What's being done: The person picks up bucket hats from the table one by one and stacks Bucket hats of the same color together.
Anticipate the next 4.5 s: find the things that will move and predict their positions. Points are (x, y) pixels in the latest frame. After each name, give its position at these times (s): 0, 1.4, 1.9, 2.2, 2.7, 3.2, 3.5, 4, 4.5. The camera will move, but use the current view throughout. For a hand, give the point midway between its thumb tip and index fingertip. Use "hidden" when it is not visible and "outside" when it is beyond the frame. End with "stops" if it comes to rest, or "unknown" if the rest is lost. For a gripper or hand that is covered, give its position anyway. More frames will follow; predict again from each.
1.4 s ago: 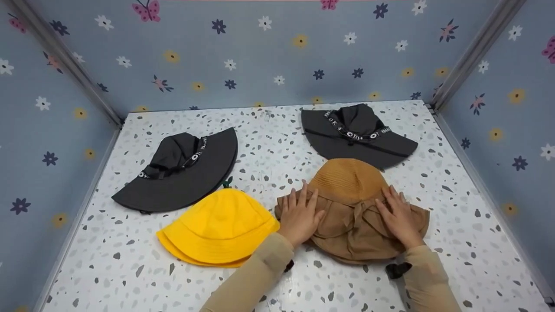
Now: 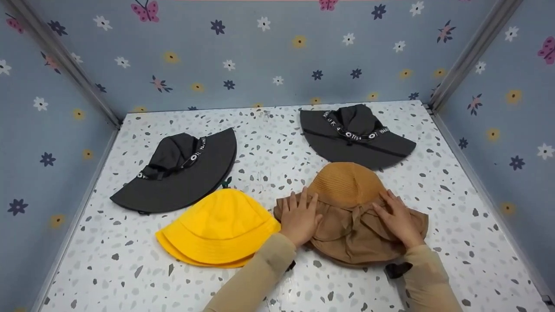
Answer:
dark gray bucket hat with lettered band: (357, 137) (357, 137) (357, 137) (357, 137) (355, 136) (354, 132) (354, 132) (355, 127) (358, 119)
right hand: (371, 193) (398, 151) (389, 156) (386, 155) (381, 155) (378, 148) (377, 148) (374, 139) (374, 129)

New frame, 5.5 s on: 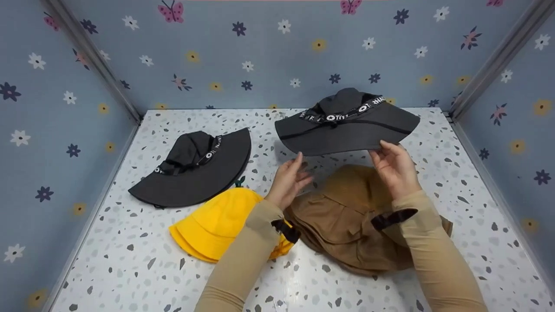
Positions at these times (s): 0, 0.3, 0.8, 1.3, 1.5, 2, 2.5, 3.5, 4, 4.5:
dark gray bucket hat with lettered band: (346, 123) (336, 129) (327, 133) (322, 136) (321, 137) (317, 139) (315, 137) (309, 135) (306, 147) (301, 149)
left hand: (294, 153) (292, 148) (292, 147) (288, 149) (287, 150) (286, 151) (282, 148) (267, 149) (263, 159) (259, 165)
right hand: (377, 135) (370, 140) (366, 144) (365, 145) (365, 147) (357, 144) (351, 142) (337, 138) (333, 147) (338, 156)

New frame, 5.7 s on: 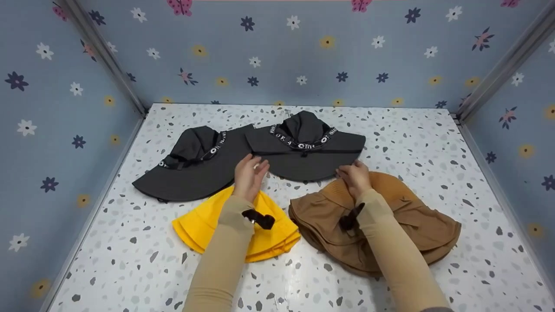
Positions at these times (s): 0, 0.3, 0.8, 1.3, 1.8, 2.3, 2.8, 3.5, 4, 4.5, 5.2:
dark gray bucket hat with lettered band: (199, 163) (199, 163) (199, 163) (199, 163) (199, 162) (198, 158) (197, 152) (176, 147) (173, 142) (185, 138) (233, 139)
left hand: (248, 152) (209, 146) (154, 178) (152, 188) (153, 188) (162, 175) (165, 171) (149, 163) (150, 158) (161, 154) (195, 157)
right hand: (341, 159) (342, 161) (340, 160) (341, 160) (341, 160) (342, 160) (341, 161) (344, 158) (336, 148) (319, 147) (305, 147)

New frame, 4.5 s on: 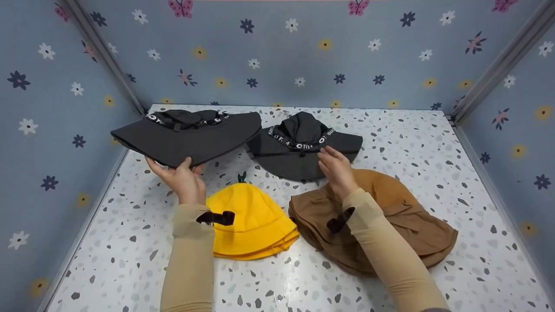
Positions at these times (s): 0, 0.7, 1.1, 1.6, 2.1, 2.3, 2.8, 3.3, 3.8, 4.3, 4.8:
dark gray bucket hat with lettered band: (186, 136) (233, 138) (252, 140) (260, 141) (272, 142) (275, 140) (285, 141) (290, 137) (304, 135) (305, 140) (305, 141)
left hand: (161, 153) (195, 156) (205, 153) (211, 152) (222, 148) (232, 149) (245, 149) (250, 145) (257, 147) (259, 152) (261, 153)
right hand: (317, 146) (303, 146) (303, 143) (307, 146) (312, 146) (314, 146) (320, 148) (323, 149) (336, 144) (336, 147) (336, 148)

